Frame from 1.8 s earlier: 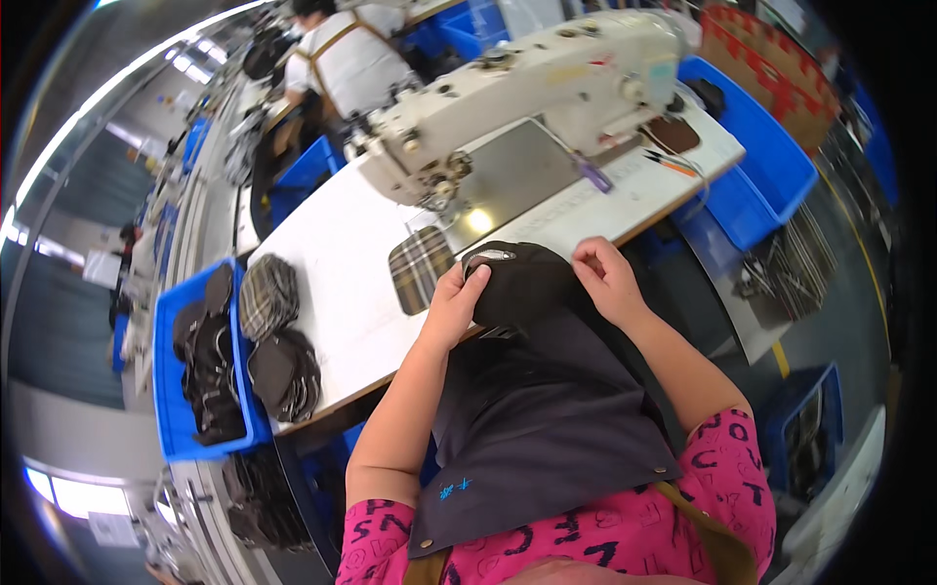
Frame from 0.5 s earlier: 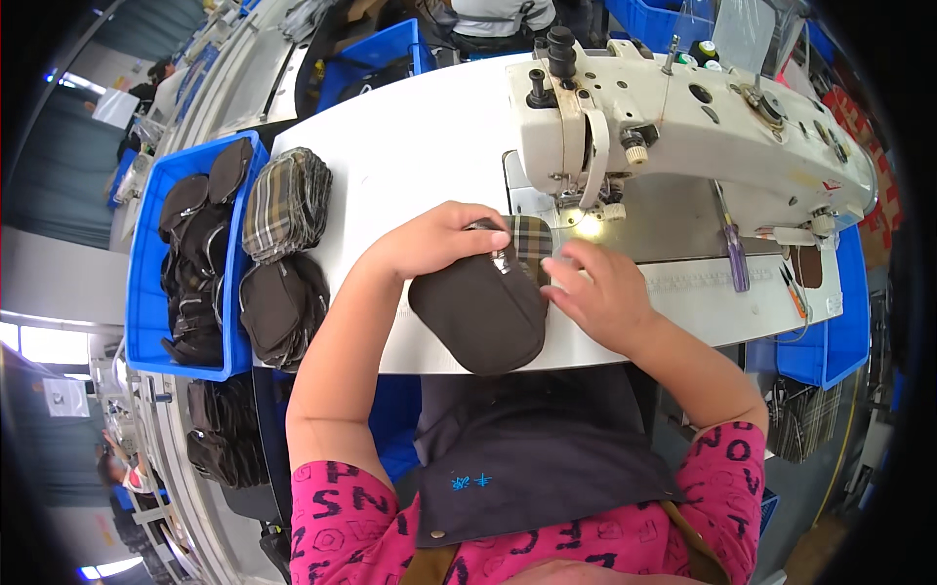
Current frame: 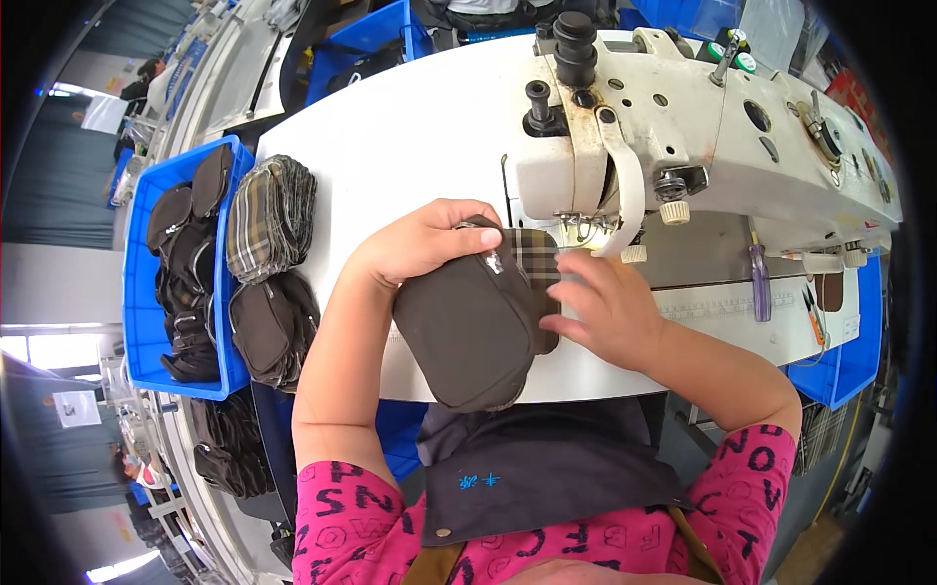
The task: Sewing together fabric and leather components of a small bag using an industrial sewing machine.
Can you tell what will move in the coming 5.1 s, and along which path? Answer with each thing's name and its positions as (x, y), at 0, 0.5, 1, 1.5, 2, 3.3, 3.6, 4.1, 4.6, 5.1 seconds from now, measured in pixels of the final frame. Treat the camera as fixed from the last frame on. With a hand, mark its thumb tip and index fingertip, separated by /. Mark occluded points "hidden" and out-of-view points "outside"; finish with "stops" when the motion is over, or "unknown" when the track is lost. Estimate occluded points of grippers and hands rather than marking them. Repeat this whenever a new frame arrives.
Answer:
dark brown zippered pouch panel: (468, 319) (491, 311) (491, 306) (492, 310) (491, 310) (502, 308) (514, 282) (516, 264) (517, 251) (511, 200)
left hand: (503, 236)/(508, 240) (523, 250)/(519, 241) (528, 245)/(528, 229) (511, 244)/(515, 223) (515, 232)/(520, 214) (514, 231)/(523, 219) (532, 198)/(541, 177) (557, 186)/(560, 158) (513, 183)/(506, 170) (536, 265)/(549, 234)
right hand: (559, 322)/(560, 291) (560, 332)/(548, 319) (562, 332)/(547, 313) (561, 333)/(548, 313) (557, 330)/(548, 311) (572, 336)/(551, 306) (591, 301)/(570, 269) (595, 285)/(570, 247) (597, 270)/(574, 244) (573, 284)/(573, 257)

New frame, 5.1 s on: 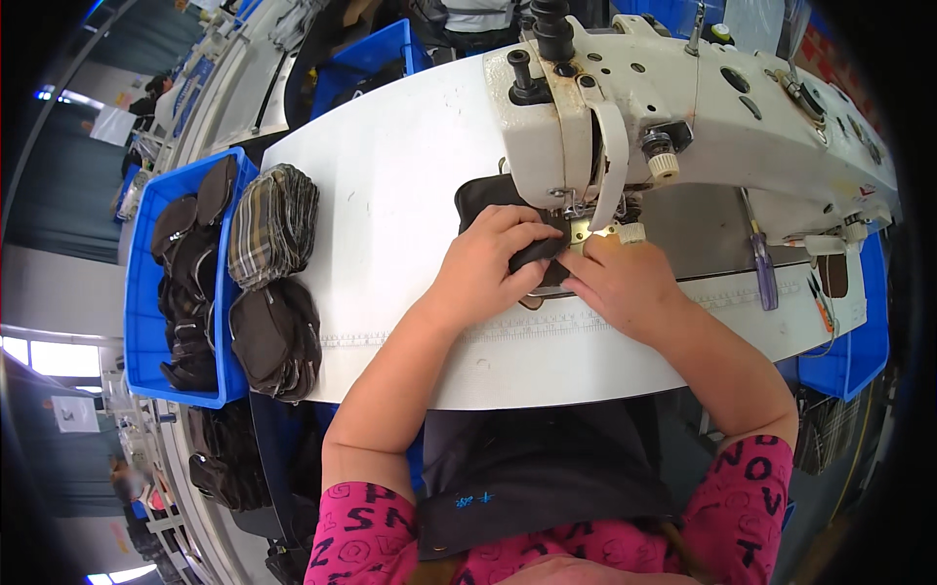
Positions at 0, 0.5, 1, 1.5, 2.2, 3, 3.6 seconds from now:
dark brown zippered pouch panel: (509, 202) (493, 199) (492, 210) (484, 193) (491, 194) (483, 185) (472, 187)
left hand: (536, 265)/(548, 234) (531, 284)/(559, 247) (538, 289)/(562, 246) (540, 267)/(553, 236) (535, 245)/(536, 224) (539, 236)/(548, 220) (529, 235)/(537, 216)
right hand: (575, 284)/(573, 257) (580, 292)/(576, 268) (577, 297)/(578, 268) (577, 285)/(573, 258) (578, 265)/(575, 247) (566, 239)/(568, 235) (554, 240)/(561, 234)

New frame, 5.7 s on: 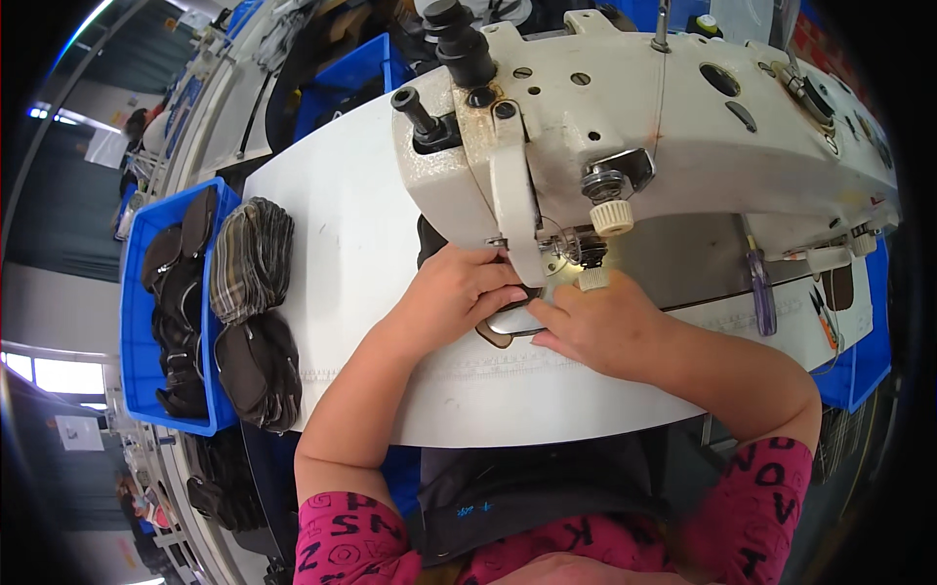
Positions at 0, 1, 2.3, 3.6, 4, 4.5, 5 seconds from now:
dark brown zippered pouch panel: (436, 241) (433, 221) (438, 218) (442, 225) stops
left hand: (513, 296)/(527, 275) (518, 286)/(525, 259) (515, 275)/(524, 259) (513, 269)/(518, 255) (514, 266)/(516, 252) (514, 263)/(515, 244) (517, 264)/(521, 245)
right hand: (541, 345)/(554, 319) (545, 333)/(545, 286) (542, 335)/(537, 286) (545, 323)/(538, 279) (543, 325)/(535, 283) (545, 321)/(539, 276) (546, 319)/(542, 276)

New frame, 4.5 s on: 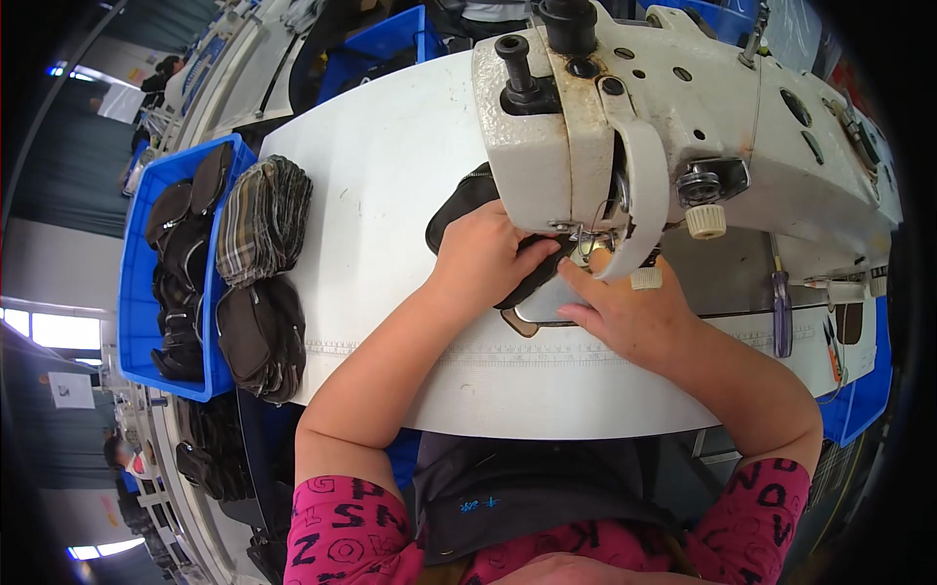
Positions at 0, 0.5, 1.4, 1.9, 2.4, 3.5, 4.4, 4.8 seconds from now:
dark brown zippered pouch panel: (471, 197) (469, 202) (473, 225) (473, 241) (526, 289) (474, 244) (459, 248) (455, 250)
left hand: (545, 250)/(547, 231) (548, 252)/(554, 233) (542, 274)/(565, 255) (554, 275)/(567, 246) (541, 337)/(566, 269) (535, 313)/(555, 278) (515, 331)/(560, 289) (530, 316)/(555, 286)
right hand: (570, 313)/(570, 267) (571, 311)/(573, 268) (580, 317)/(574, 282) (587, 310)/(582, 280) (594, 315)/(584, 288) (592, 312)/(583, 297) (570, 354)/(580, 323) (570, 350)/(575, 317)

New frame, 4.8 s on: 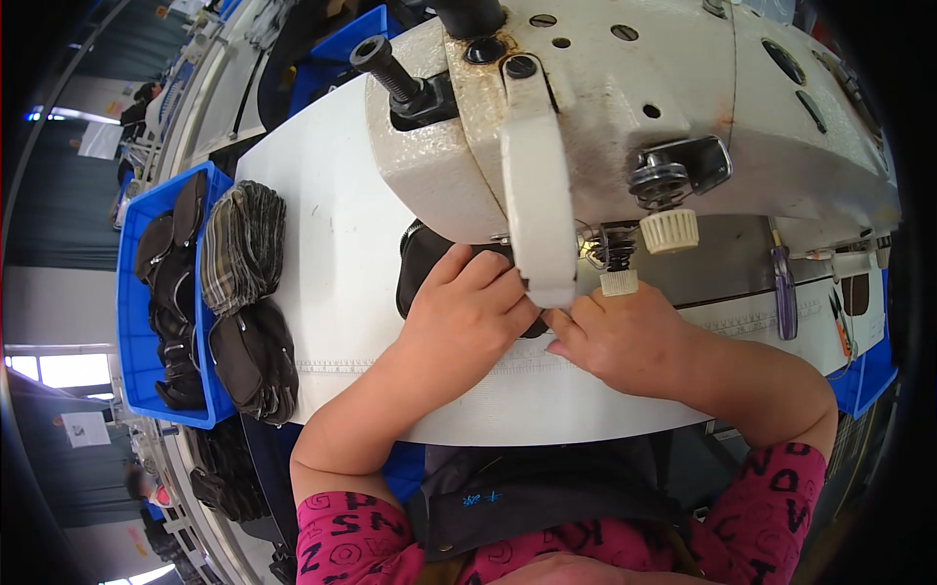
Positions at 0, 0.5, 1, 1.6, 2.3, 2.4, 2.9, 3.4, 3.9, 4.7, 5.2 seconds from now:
dark brown zippered pouch panel: (427, 259) (446, 266) (445, 250) (444, 224) (436, 224) (433, 224) (439, 223) (435, 212) (448, 200) (445, 208) (436, 216)
left hand: (511, 319)/(535, 285) (524, 326)/(549, 285) (524, 308)/(540, 266) (519, 301)/(536, 249) (516, 278)/(537, 257) (515, 279)/(536, 259) (524, 283)/(546, 265) (522, 267)/(539, 244) (519, 246)/(510, 233) (527, 250)/(519, 233) (518, 248)/(517, 219)
right hand: (559, 350)/(561, 315) (573, 350)/(573, 314) (569, 341)/(566, 294) (566, 325)/(558, 276) (559, 329)/(547, 292) (561, 329)/(547, 292) (563, 336)/(550, 295) (559, 325)/(550, 275) (553, 277)/(559, 248) (562, 251)/(557, 244) (546, 253)/(547, 249)

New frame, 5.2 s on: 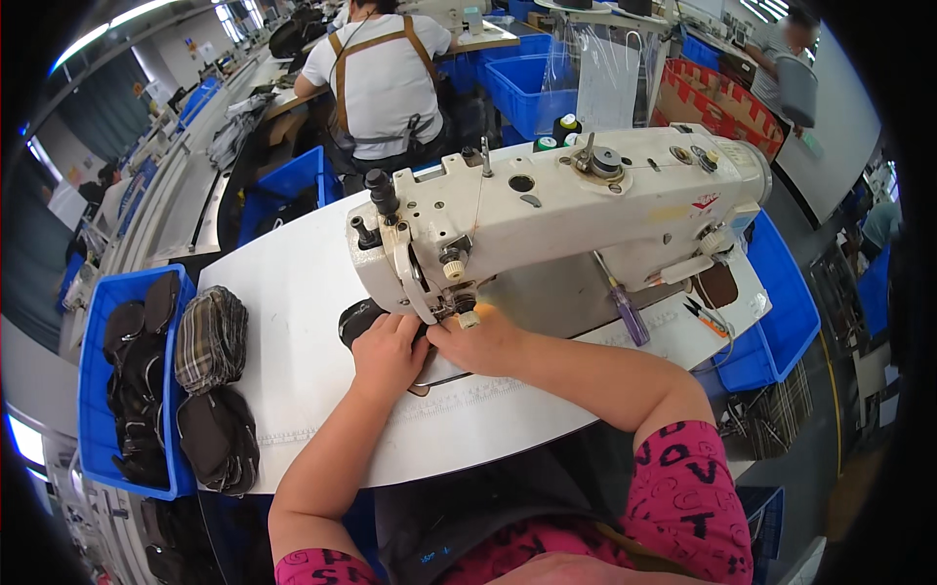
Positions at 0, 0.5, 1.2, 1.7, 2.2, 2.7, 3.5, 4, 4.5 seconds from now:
left hand: (424, 337)/(420, 315) (422, 341)/(418, 321) (431, 337)/(436, 321) (431, 336)/(438, 323) (426, 338)/(435, 328) (425, 341)/(436, 332) (431, 341)/(430, 330) stops
right hand: (444, 338)/(444, 334) (449, 327)/(437, 319) (457, 339)/(455, 338) (456, 331)/(454, 329) (454, 368)/(461, 350) (452, 378)/(450, 352) (450, 381)/(451, 350) (447, 383)/(446, 343) (449, 382)/(445, 344)

